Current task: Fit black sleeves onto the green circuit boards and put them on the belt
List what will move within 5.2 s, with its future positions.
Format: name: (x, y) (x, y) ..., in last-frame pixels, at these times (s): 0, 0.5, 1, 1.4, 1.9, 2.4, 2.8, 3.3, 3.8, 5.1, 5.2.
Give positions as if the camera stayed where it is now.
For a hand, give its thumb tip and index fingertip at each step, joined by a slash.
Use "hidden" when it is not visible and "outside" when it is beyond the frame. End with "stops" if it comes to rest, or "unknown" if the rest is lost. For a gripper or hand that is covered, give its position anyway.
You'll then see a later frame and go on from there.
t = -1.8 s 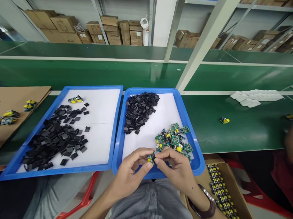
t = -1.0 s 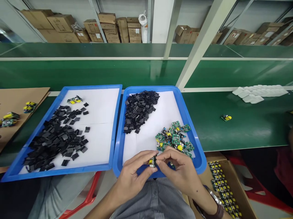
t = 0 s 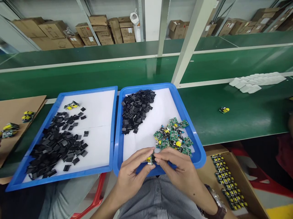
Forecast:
green circuit board with yellow part: (151, 159) (151, 160) (152, 160) (151, 160) (152, 161) (156, 170) (153, 172) (149, 175) (148, 176) (150, 181) (146, 173)
black sleeve: (153, 159) (154, 160) (155, 159) (154, 159) hidden hidden hidden (155, 175) (155, 176) (154, 179) (151, 170)
left hand: (152, 166)/(154, 151) (152, 167)/(155, 152) (152, 166)/(154, 154) (151, 166)/(154, 155) (151, 167)/(156, 154) (158, 175)/(161, 162) (155, 175)/(160, 163) (155, 183)/(157, 165) (154, 182)/(157, 165) (156, 187)/(156, 169) (151, 178)/(151, 163)
right hand: (159, 161)/(151, 157) (159, 162)/(150, 158) (159, 160)/(155, 164) (159, 158)/(154, 164) (158, 158)/(155, 161) (164, 167)/(162, 166) (161, 167)/(159, 166) (158, 178)/(156, 165) (157, 180)/(154, 166) (154, 180)/(156, 171) (155, 177)/(154, 167)

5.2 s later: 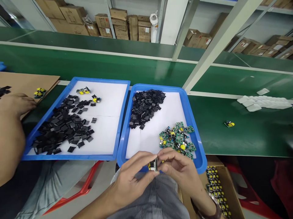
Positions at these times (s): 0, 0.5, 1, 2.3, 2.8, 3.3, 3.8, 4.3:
green circuit board with yellow part: (153, 165) (207, 131) (228, 124) (230, 127) stops
green circuit board with yellow part: hidden hidden hidden (160, 154) (160, 148) (159, 151) (157, 151) (156, 150)
left hand: (155, 172)/(159, 157) (157, 156)/(162, 142) (162, 150)/(168, 142) (158, 156)/(164, 152) (160, 154)/(162, 140) (161, 157)/(162, 145) (160, 157)/(160, 146) (159, 156)/(159, 146)
right hand: (160, 171)/(160, 162) (212, 133)/(209, 133) (228, 115)/(228, 115) (184, 143)/(177, 140) (169, 150)/(167, 148) (166, 154)/(163, 152) (163, 153)/(160, 156) (163, 152)/(160, 154)

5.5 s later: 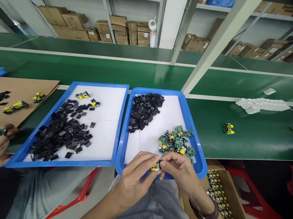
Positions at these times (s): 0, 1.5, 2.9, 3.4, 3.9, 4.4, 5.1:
green circuit board with yellow part: (156, 166) (153, 170) (153, 173) (149, 172) (150, 168) (147, 162) (151, 166)
black sleeve: hidden (159, 170) (157, 171) (153, 169) (155, 166) (153, 161) (155, 164)
left hand: (154, 170)/(161, 159) (157, 177)/(161, 163) (152, 176)/(157, 167) (150, 175)/(156, 163) (152, 174)/(157, 160) (147, 170)/(149, 156) (150, 172)/(154, 159)
right hand: (161, 163)/(160, 165) (161, 171)/(161, 167) (160, 171)/(159, 168) (155, 169)/(155, 168) (155, 166)/(155, 165) (157, 163)/(158, 161) (157, 167)/(156, 168)

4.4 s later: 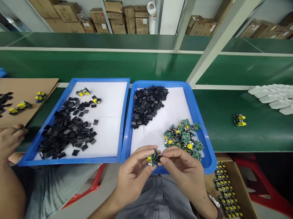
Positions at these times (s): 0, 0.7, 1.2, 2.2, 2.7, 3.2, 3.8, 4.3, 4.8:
green circuit board with yellow part: (153, 159) (157, 162) (156, 162) (154, 160) (153, 159) (154, 160) (156, 162) (158, 168) (154, 172)
black sleeve: (159, 158) (161, 161) (160, 162) (159, 160) (158, 157) (158, 160) (161, 161) (160, 166) (159, 172)
left hand: (154, 167)/(155, 154) (157, 168)/(161, 156) (157, 168)/(162, 156) (156, 166)/(159, 154) (154, 165)/(156, 151) (155, 165)/(159, 154) (155, 167)/(162, 153) (158, 173)/(163, 160) (159, 182)/(161, 166)
right hand: (164, 159)/(164, 158) (164, 163)/(163, 164) (163, 162)/(160, 162) (164, 161)/(158, 160) (161, 160)/(158, 155) (161, 159)/(158, 161) (163, 161)/(162, 157) (163, 165)/(163, 165) (159, 179)/(162, 167)

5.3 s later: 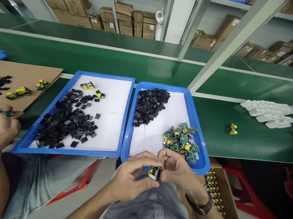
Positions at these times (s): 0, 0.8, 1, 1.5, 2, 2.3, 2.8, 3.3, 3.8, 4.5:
green circuit board with yellow part: (154, 173) (181, 152) (223, 134) hidden hidden hidden hidden hidden hidden hidden
green circuit board with yellow part: hidden hidden hidden hidden hidden hidden hidden (172, 134) (167, 148) (159, 152)
black sleeve: hidden hidden hidden hidden hidden (156, 119) (159, 132) (170, 142) (181, 153) (164, 155)
left hand: (161, 186)/(164, 167) (171, 158)/(179, 144) (167, 147)/(171, 135) (156, 144)/(168, 138) (161, 150)/(170, 143) (161, 150)/(166, 149) (157, 133)/(160, 137) (177, 152)/(182, 139) (164, 154)/(170, 137) (158, 159)/(161, 147)
right hand: (161, 180)/(159, 163) (182, 156)/(186, 142) (223, 137)/(224, 130) (218, 115)/(222, 109) (151, 120)/(147, 118) (156, 121)/(156, 119) (161, 138)/(159, 133) (193, 144)/(190, 139) (183, 155)/(184, 153) (167, 157)/(166, 155)

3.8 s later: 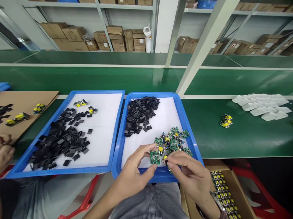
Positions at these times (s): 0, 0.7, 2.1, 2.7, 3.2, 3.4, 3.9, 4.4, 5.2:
green circuit board with yellow part: (155, 158) (142, 165) (144, 162) (139, 166) (136, 166) (136, 165) (141, 167) (218, 134) (208, 127)
black sleeve: (167, 162) (152, 166) (148, 162) (148, 162) (146, 161) (146, 160) (148, 163) hidden hidden
left hand: (154, 165)/(157, 146) (145, 171)/(148, 158) (146, 169)/(149, 157) (143, 171)/(145, 160) (142, 168)/(142, 158) (142, 169)/(142, 159) (144, 169)/(145, 160) (157, 161)/(159, 148) (150, 160)/(163, 149)
right hand: (170, 164)/(167, 162) (156, 167)/(152, 166) (149, 161)/(147, 160) (151, 172)/(148, 161) (147, 171)/(145, 161) (148, 171)/(145, 162) (146, 174)/(143, 165) (219, 129)/(218, 130) (148, 128)/(145, 131)

